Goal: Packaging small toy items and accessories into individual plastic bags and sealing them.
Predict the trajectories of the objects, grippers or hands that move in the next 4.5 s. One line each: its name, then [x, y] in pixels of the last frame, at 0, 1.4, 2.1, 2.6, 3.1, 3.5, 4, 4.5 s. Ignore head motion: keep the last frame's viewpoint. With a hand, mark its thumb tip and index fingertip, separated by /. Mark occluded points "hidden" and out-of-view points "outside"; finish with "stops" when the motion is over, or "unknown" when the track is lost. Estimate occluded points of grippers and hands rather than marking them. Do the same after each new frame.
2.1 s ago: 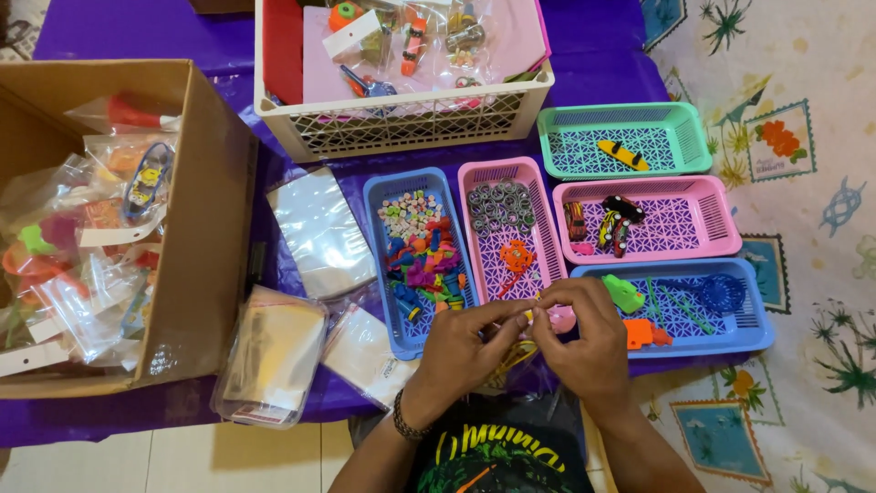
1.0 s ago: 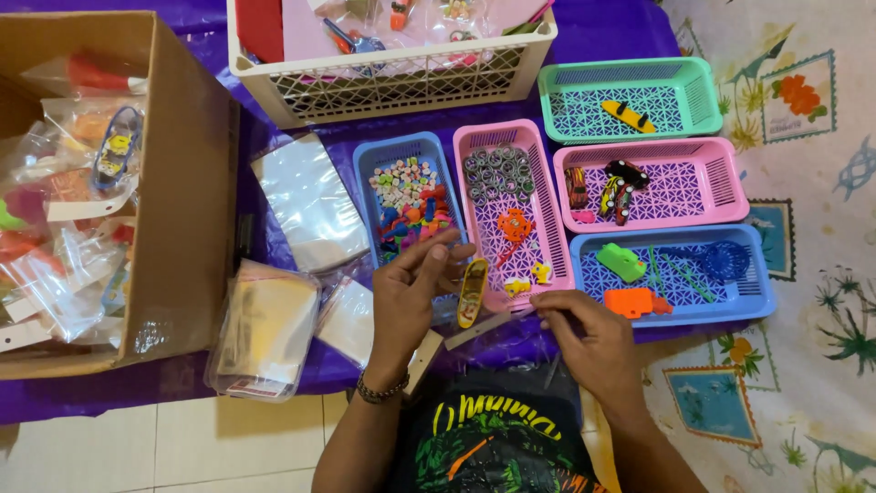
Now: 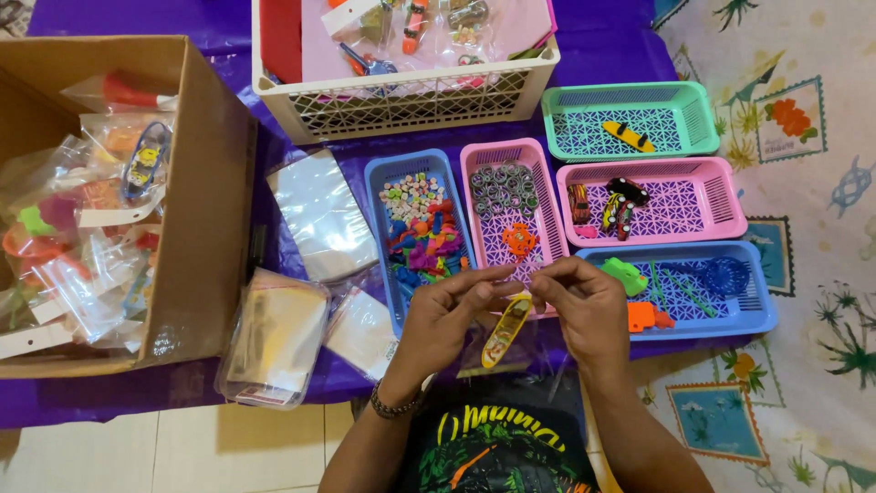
yellow toy skateboard in a clear bag: [506, 330] [528, 317] [515, 306] [505, 326] [513, 340] [513, 344] [518, 342] [515, 334]
left hand: [492, 284]/[511, 264] [486, 286]/[502, 285] [493, 296]/[491, 279] [509, 329]/[516, 307] [513, 339]/[512, 324] [507, 335]/[506, 330] [495, 331]/[498, 323] [487, 319]/[490, 312]
right hand: [532, 280]/[534, 279] [576, 278]/[570, 286] [552, 290]/[562, 257] [506, 330]/[512, 303] [511, 334]/[520, 332] [520, 339]/[525, 330] [555, 342]/[555, 333] [553, 339]/[557, 304]

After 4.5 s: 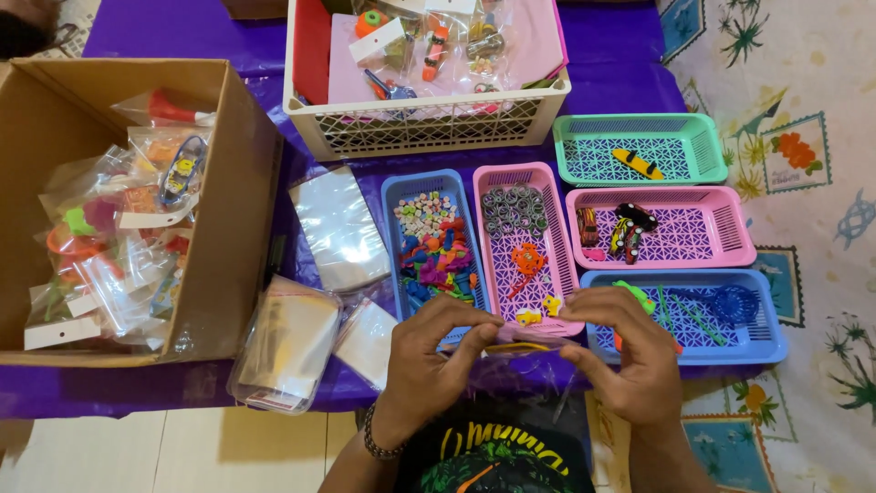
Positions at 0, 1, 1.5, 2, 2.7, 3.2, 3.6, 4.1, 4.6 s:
yellow toy skateboard in a clear bag: [520, 345] [525, 341] [531, 340] [506, 332] [516, 355] [510, 348] [489, 350] [489, 362] [492, 350]
left hand: [493, 328]/[497, 322] [511, 336]/[512, 330] [510, 339]/[509, 329] [495, 333]/[494, 322] [517, 347]/[515, 342] [487, 331]/[490, 327] [490, 331]/[490, 326] [493, 335]/[498, 334] [481, 330]/[493, 327]
right hand: [558, 352]/[563, 318] [541, 339]/[547, 337] [557, 341]/[560, 338] [565, 367]/[567, 305] [534, 350]/[538, 350] [585, 333]/[582, 340] [493, 340]/[502, 310] [504, 344]/[506, 339] [528, 332]/[520, 324]

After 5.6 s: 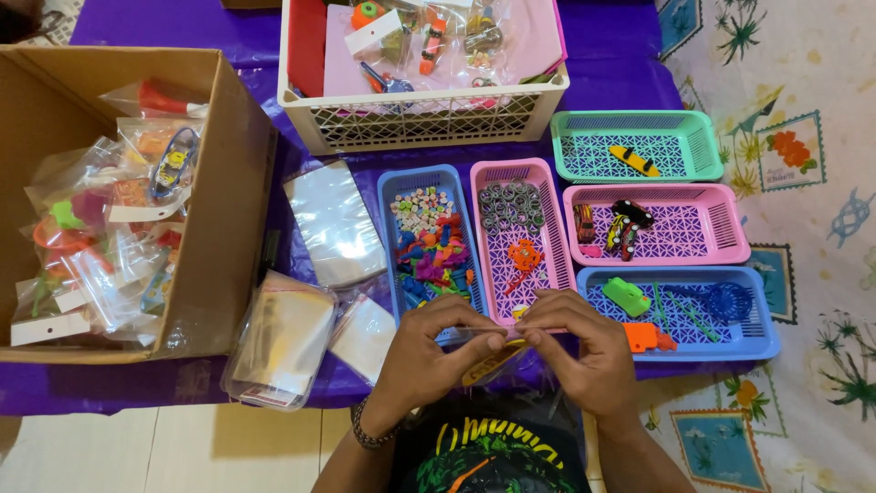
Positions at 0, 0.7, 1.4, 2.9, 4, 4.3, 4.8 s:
yellow toy skateboard in a clear bag: [495, 362] [507, 355] [511, 351] [530, 313] [494, 350] [503, 347] [490, 343]
left hand: [504, 339]/[502, 331] [483, 336]/[498, 326] [510, 337]/[513, 329] [516, 325]/[525, 308] [496, 333]/[494, 298] [486, 320]/[488, 285] [482, 331]/[480, 280]
right hand: [522, 332]/[518, 330] [537, 320]/[533, 326] [533, 320]/[531, 326] [540, 315]/[539, 289] [503, 310]/[509, 311] [517, 290]/[519, 310] [511, 287]/[510, 308]

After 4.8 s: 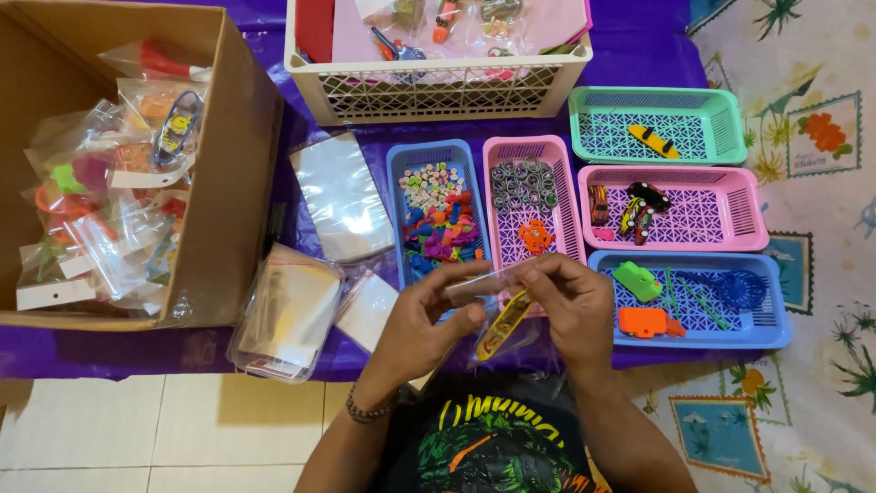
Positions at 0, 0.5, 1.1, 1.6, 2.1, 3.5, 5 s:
yellow toy skateboard in a clear bag: [502, 326] [479, 311] [376, 284] [201, 216] [115, 158] [144, 110] [144, 110]
left hand: [495, 313]/[493, 261] [440, 274]/[468, 261] [377, 302]/[349, 263] [167, 298]/[108, 260] [182, 284]/[148, 265] [384, 343]/[373, 334] [297, 331]/[288, 312]
right hand: [524, 269]/[523, 290] [519, 260]/[504, 248] [397, 323]/[401, 262] [233, 241]/[228, 189] [168, 157]/[107, 130] [510, 319]/[504, 305] [442, 388]/[431, 368]

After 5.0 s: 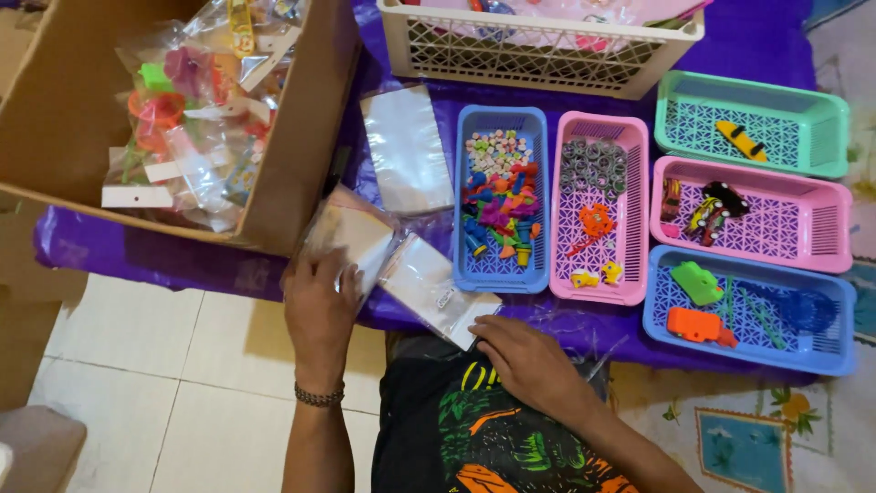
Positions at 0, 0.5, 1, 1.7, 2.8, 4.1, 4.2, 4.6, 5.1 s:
small clear plastic bag: [348, 244] [348, 244] [360, 257] [365, 264] [577, 303] [616, 272] [614, 276] [611, 279] [612, 284]
left hand: [349, 269]/[344, 249] [347, 264]/[341, 253] [396, 287]/[384, 271] [361, 265]/[363, 258] [564, 285]/[562, 276] [611, 257]/[629, 243] [618, 264]/[632, 247] [608, 269]/[628, 259] [620, 271]/[602, 226]
right hand: [481, 348]/[471, 328] [455, 315]/[439, 307] [397, 262]/[390, 257] [398, 273]/[397, 276] [606, 312]/[617, 281] [660, 301]/[680, 296] [643, 304]/[665, 288] [665, 316]/[649, 292] [620, 320]/[647, 281]

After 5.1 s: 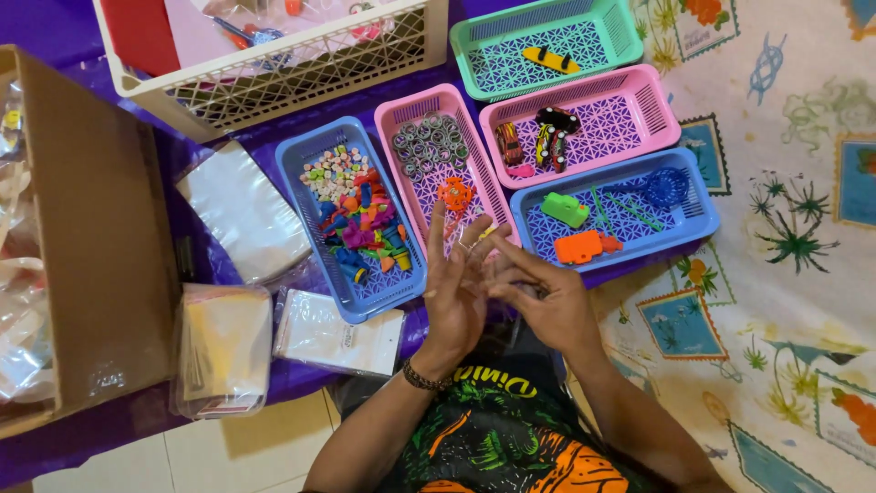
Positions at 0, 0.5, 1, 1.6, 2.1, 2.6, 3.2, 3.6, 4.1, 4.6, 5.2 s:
small clear plastic bag: [469, 255] [461, 256] [462, 255] [450, 258] [448, 268] [453, 275] [450, 273] [454, 261] [474, 274] [484, 275] [499, 273]
green toy camera with orange lens: [564, 210] [562, 205] [571, 214] [542, 249] [513, 279] [514, 260] [491, 267] [484, 272] [487, 273] [492, 274] [511, 257]
left hand: [453, 249]/[438, 205] [438, 244]/[428, 208] [438, 242]/[429, 209] [431, 246]/[411, 209] [437, 251]/[408, 208] [429, 254]/[422, 205] [445, 265]/[426, 208] [470, 271]/[427, 207] [484, 274]/[436, 204] [497, 279]/[449, 209] [497, 263]/[490, 220]
right hand: [486, 287]/[490, 242] [567, 217]/[575, 196] [564, 224]/[574, 193] [582, 276]/[566, 259] [524, 307]/[525, 281] [520, 292]/[527, 271] [492, 297]/[504, 276] [490, 295]/[497, 283] [500, 286]/[526, 262] [496, 295]/[501, 258] [510, 279]/[517, 253]

